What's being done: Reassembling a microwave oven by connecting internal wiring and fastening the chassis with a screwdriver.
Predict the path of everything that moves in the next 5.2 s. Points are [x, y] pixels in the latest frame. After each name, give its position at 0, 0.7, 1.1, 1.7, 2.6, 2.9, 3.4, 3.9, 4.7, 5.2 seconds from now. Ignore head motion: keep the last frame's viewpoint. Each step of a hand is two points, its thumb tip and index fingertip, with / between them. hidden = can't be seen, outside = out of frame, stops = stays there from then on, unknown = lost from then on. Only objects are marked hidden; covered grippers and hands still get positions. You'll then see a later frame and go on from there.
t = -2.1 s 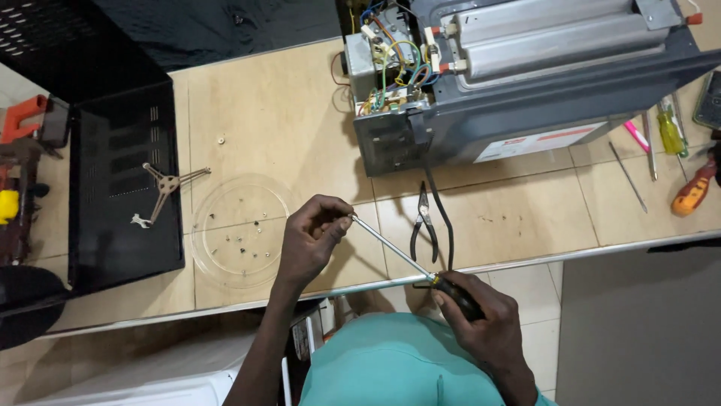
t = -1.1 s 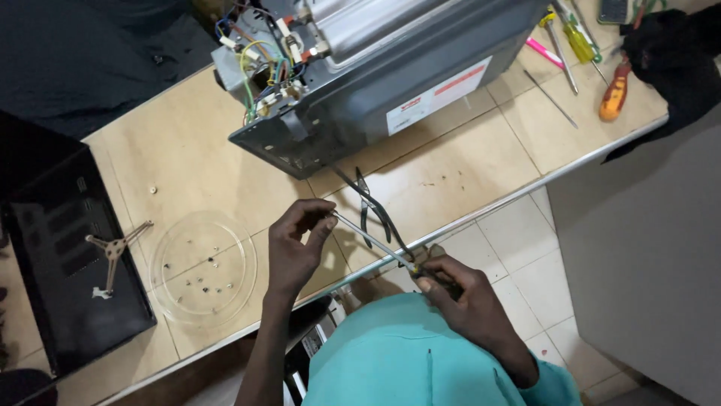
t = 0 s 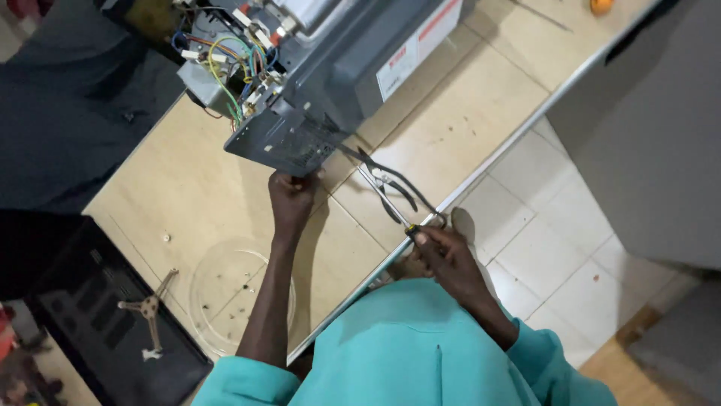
screwdriver with black and yellow handle: [408, 227] [383, 219] [385, 212] [419, 255] [393, 214] [388, 211] [387, 207] [386, 207] [381, 207] [386, 212]
grey microwave oven chassis: [315, 62] [315, 62] [315, 62] [315, 62] [315, 62] [309, 46] stops
small silver screw: [360, 168] [328, 161] [327, 158] [359, 199] [329, 153] [327, 154] hidden hidden hidden hidden
left hand: [313, 183]/[310, 181] [312, 174]/[314, 183] [311, 175]/[313, 174] [330, 206]/[331, 197] [312, 193]/[289, 168] [318, 174]/[311, 198] [315, 173]/[302, 193] [315, 175]/[301, 191] [313, 179]/[306, 182] [312, 175]/[302, 185]
right hand: [418, 236]/[408, 230] [390, 226]/[385, 218] [390, 221]/[386, 208] [427, 263]/[421, 253] [396, 227]/[399, 213] [390, 222]/[394, 209] [389, 219]/[394, 205] [387, 217]/[391, 204] [382, 222]/[380, 214] [391, 209]/[388, 212]

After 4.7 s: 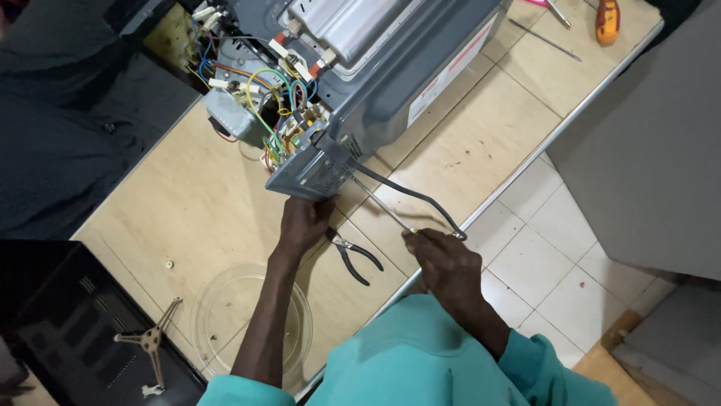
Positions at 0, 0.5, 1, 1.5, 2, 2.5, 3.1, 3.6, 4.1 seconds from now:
grey microwave oven chassis: [344, 70] [346, 70] [346, 70] [349, 63] [344, 65] [347, 58] [357, 71] [371, 70] [371, 66]
right hand: [412, 246]/[409, 237] [420, 232]/[414, 234] [418, 242]/[408, 233] [417, 241]/[424, 223] [419, 236]/[422, 225] [418, 230]/[411, 237] [418, 237]/[414, 236] [420, 224]/[405, 239] [421, 229]/[404, 237]

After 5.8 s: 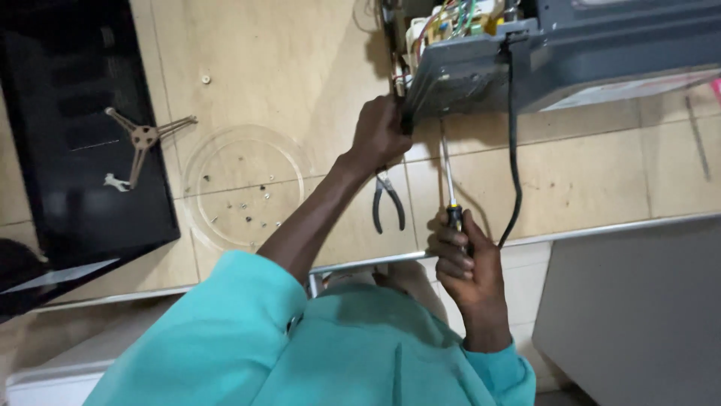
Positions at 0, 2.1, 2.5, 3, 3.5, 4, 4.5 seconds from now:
grey microwave oven chassis: [558, 28] [565, 36] [560, 32] [562, 27] [564, 28] [566, 24] [573, 21]
right hand: [462, 211]/[439, 214] [466, 211]/[448, 212] [458, 214]/[459, 209] [456, 212]/[454, 212] [453, 211]/[452, 213] [456, 209]/[452, 219] [457, 211]/[456, 207]

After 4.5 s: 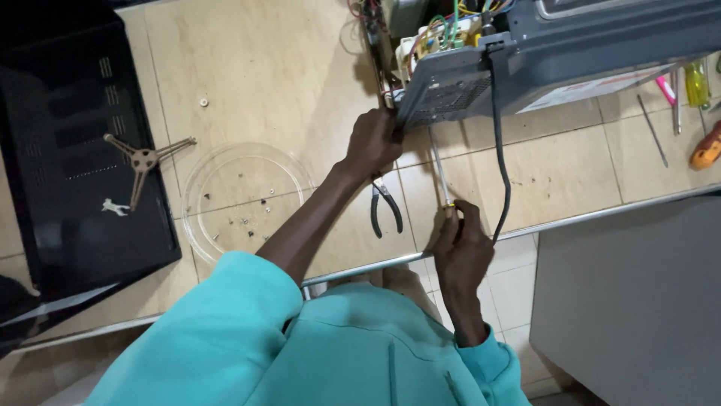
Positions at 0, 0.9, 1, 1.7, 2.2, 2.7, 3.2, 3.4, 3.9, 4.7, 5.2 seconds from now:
screwdriver with black and yellow handle: [448, 204] [458, 269] [454, 268] [433, 251] [404, 261] [391, 262] [397, 263] [398, 266] [393, 265] [383, 264] [382, 262]
grey microwave oven chassis: [543, 36] [480, 31] stops
small metal screw: hidden hidden hidden [267, 191] [270, 175] [303, 184] [315, 186] [316, 188] [236, 190] hidden hidden
left hand: [397, 144]/[391, 130] [379, 168]/[380, 134] [354, 179]/[359, 152] [264, 192]/[270, 186] [266, 176]/[272, 178] [299, 182]/[302, 184] [312, 183]/[318, 185] [314, 184]/[319, 188] [236, 191]/[241, 191] [187, 217]/[193, 203] [210, 224]/[208, 217]
right hand: [453, 211]/[452, 208] [470, 269]/[452, 273] [467, 269]/[450, 276] [444, 250]/[433, 262] [409, 279]/[407, 258] [390, 280]/[393, 253] [399, 283]/[403, 258] [399, 286]/[403, 260] [393, 285]/[400, 261] [381, 280]/[388, 260] [379, 276]/[388, 256]

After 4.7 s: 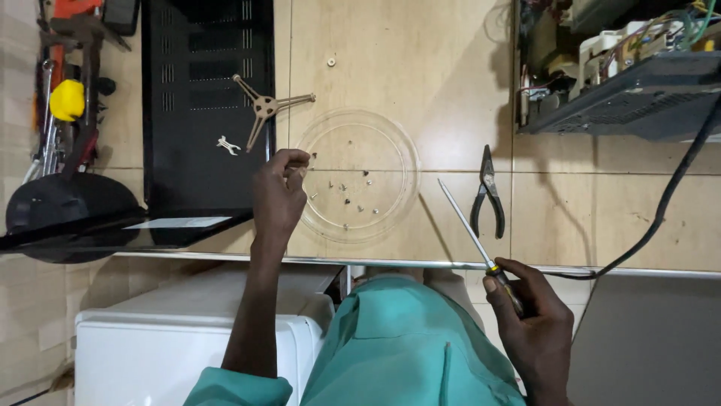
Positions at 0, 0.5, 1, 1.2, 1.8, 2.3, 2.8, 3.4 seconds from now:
screwdriver with black and yellow handle: [492, 267] [492, 264] [494, 264] [494, 263] [499, 258] [477, 273] [507, 275] [592, 344]
small silver screw: [375, 211] [375, 211] [375, 211] [375, 211] [374, 212] [387, 183] [432, 180] [572, 215]
left hand: [299, 171]/[309, 159] [314, 183]/[314, 176] [328, 185]/[330, 175] [353, 194]/[358, 186] [372, 216]/[379, 210] [383, 179]/[388, 183] [438, 173]/[438, 179] [594, 222]/[583, 221]
right hand: [489, 282]/[497, 264] [489, 278]/[498, 260] [491, 277]/[500, 259] [491, 276]/[500, 258] [496, 271]/[504, 255] [478, 292]/[484, 266] [502, 297]/[517, 271] [599, 362]/[583, 330]

